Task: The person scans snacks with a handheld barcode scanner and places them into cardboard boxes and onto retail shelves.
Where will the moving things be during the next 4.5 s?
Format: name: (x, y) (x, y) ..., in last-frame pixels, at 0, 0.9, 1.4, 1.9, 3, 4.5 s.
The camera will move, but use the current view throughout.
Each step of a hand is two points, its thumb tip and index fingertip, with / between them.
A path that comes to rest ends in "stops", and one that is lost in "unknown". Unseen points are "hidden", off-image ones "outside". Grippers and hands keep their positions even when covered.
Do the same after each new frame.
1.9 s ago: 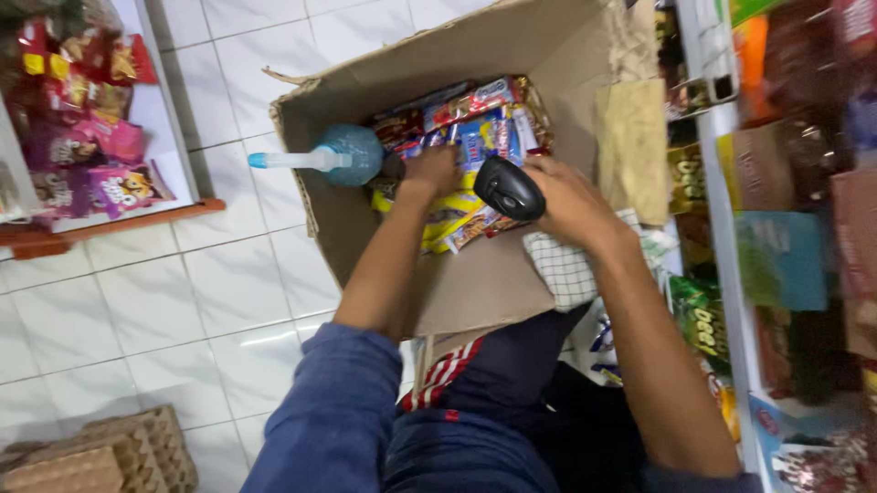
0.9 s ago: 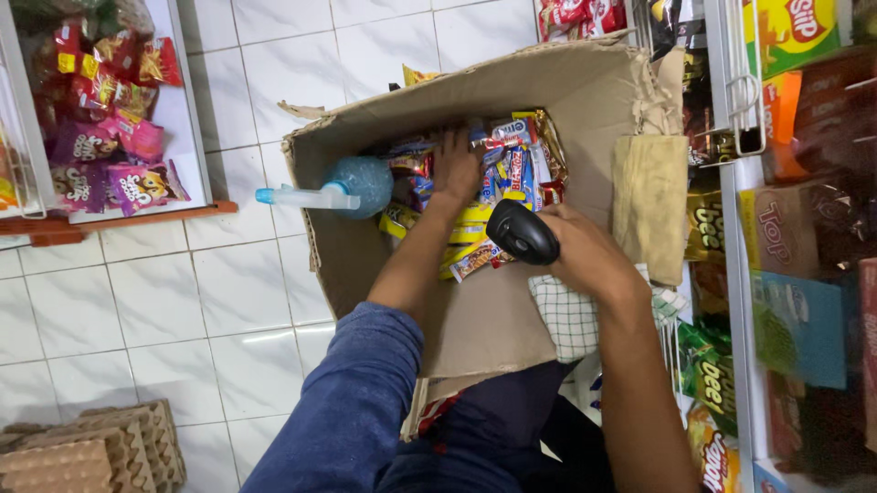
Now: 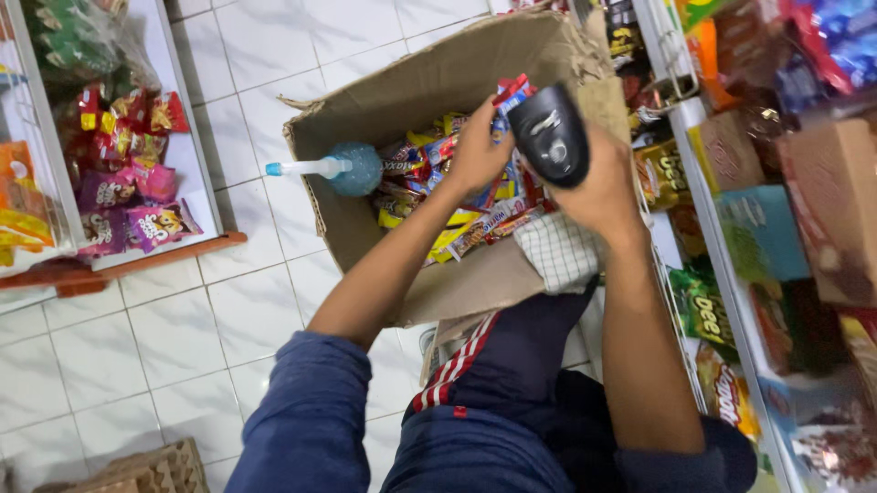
black handheld barcode scanner: (551, 136) (617, 305) (628, 307) (607, 331) (675, 370) (668, 343)
pair of red and blue Tango Emoji snack packs: (510, 104) (544, 255) (519, 261) (517, 253) (561, 292) (533, 276)
white checkered cloth: (558, 252) (558, 252) (558, 252) (578, 283) (618, 321) (610, 294)
left hand: (521, 128)/(511, 91) (543, 260)/(548, 240) (530, 265)/(521, 242) (532, 266)/(526, 247) (567, 292)/(571, 275) (528, 242)/(546, 251)
right hand: (539, 167)/(556, 138) (558, 312)/(580, 291) (582, 294)/(612, 292) (560, 334)/(589, 312) (611, 367)/(640, 335) (612, 335)/(666, 326)

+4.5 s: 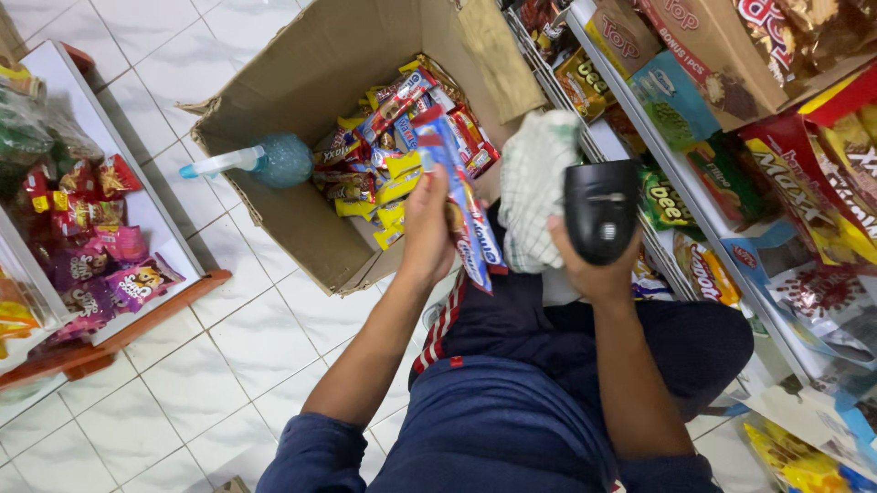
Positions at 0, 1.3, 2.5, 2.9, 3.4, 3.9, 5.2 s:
black handheld barcode scanner: (600, 211) (632, 202) (709, 272) (755, 327) (749, 406) (733, 411) (716, 345)
pair of red and blue Tango Emoji snack packs: (458, 199) (480, 205) (588, 278) (632, 318) (672, 336) (676, 351) (645, 326)
white checkered cloth: (537, 192) (562, 171) (530, 192) stops
left hand: (437, 167)/(462, 173) (489, 200)/(505, 165) (610, 295)/(611, 260) (650, 331)/(672, 293) (674, 344)/(713, 311) (675, 357)/(714, 329) (651, 323)/(653, 321)
right hand: (549, 225)/(594, 197) (573, 213)/(599, 187) (652, 263)/(689, 249) (697, 310)/(733, 306) (708, 415)/(745, 389) (694, 422)/(725, 395) (674, 330)/(694, 327)

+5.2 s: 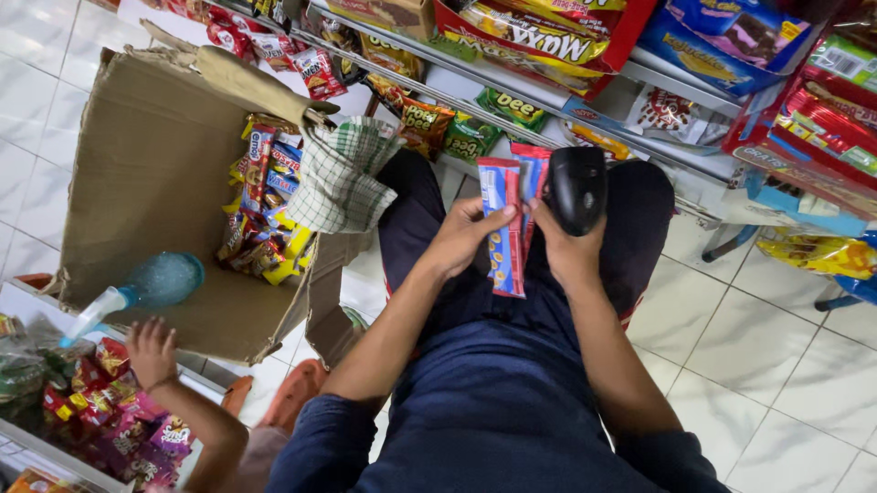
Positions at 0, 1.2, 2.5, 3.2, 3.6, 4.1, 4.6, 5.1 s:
black handheld barcode scanner: (575, 189) (651, 199) (811, 71) outside outside outside (426, 124) (172, 198)
pair of red and blue Tango Emoji snack packs: (511, 216) (562, 212) (659, 38) outside outside outside hidden hidden
left hand: (511, 211)/(520, 206) (566, 211)/(571, 185) (576, 177)/(630, 181) outside outside outside (358, 165)/(355, 154) (212, 224)/(204, 220)
right hand: (533, 202)/(549, 187) (608, 226)/(618, 208) (675, 119)/(725, 58) outside outside outside (391, 159)/(388, 132) (205, 209)/(168, 196)

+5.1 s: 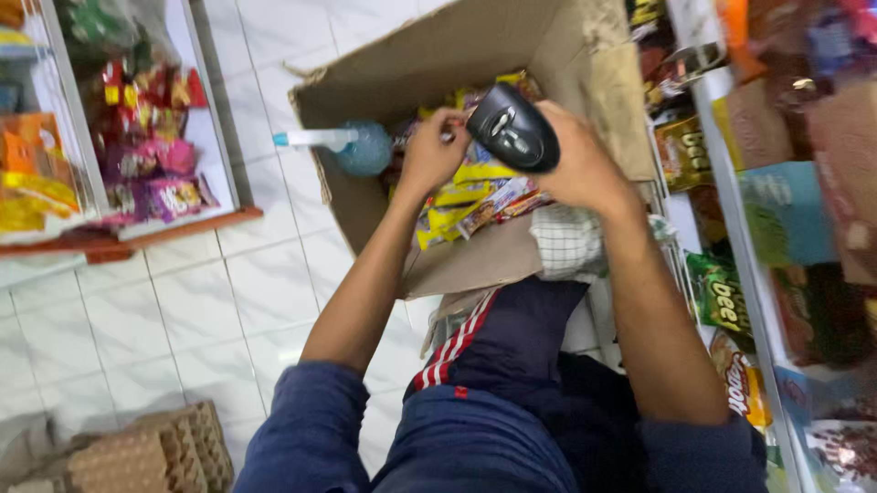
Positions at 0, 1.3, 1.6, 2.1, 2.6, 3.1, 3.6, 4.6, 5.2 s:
black handheld barcode scanner: (514, 129) (516, 165) (543, 106) (546, 99) (539, 104) (596, 96) (825, 311) (702, 457) (653, 352)
Tango Emoji pack and yellow snack bar: hidden (498, 131) (493, 128) (492, 175) (496, 183) (519, 152) (717, 215) (648, 409) (586, 265)
left hand: (467, 135)/(463, 119) (479, 144)/(473, 125) (483, 144)/(469, 121) (476, 181)/(480, 164) (486, 192)/(482, 174) (519, 168)/(509, 151) (730, 268)/(753, 205) (643, 453)/(655, 410) (603, 310)/(592, 229)
right hand: (518, 167)/(516, 125) (538, 177)/(525, 161) (523, 127)/(544, 118) (525, 118)/(543, 111) (523, 127)/(537, 115) (564, 119)/(581, 110) (751, 298)/(796, 278) (661, 436)/(687, 431) (614, 351)/(624, 341)

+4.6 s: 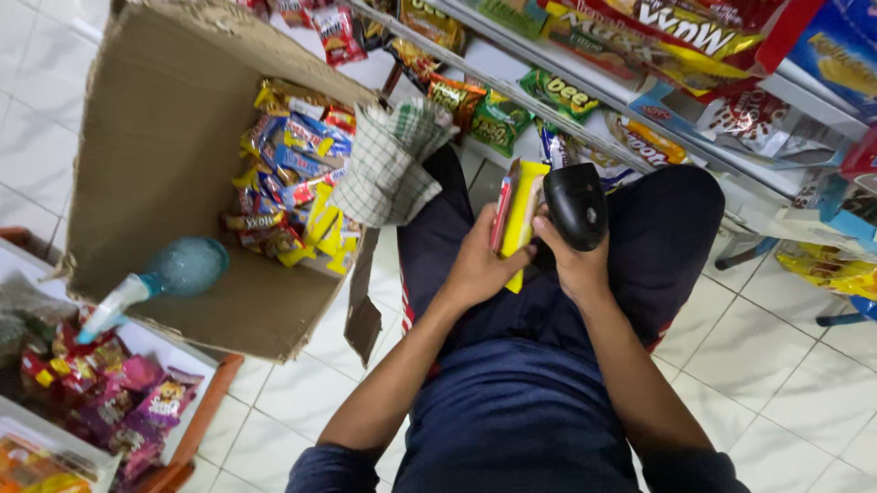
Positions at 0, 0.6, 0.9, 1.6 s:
black handheld barcode scanner: (575, 205) (456, 179) (406, 146) (389, 112)
white checkered cloth: (391, 162) (391, 162) (391, 162) (350, 158)
Tango Emoji pack and yellow snack bar: (515, 216) (331, 179) (300, 206) hidden
large open cardboard box of snacks: (226, 178) (226, 178) (257, 194) (261, 233)
left hand: (534, 250)/(516, 212) (363, 195)/(288, 157) (392, 213)/(347, 167) (315, 187)/(300, 165)
right hand: (537, 225)/(551, 200) (431, 209)/(438, 193) (389, 181)/(387, 149) (383, 144)/(392, 121)

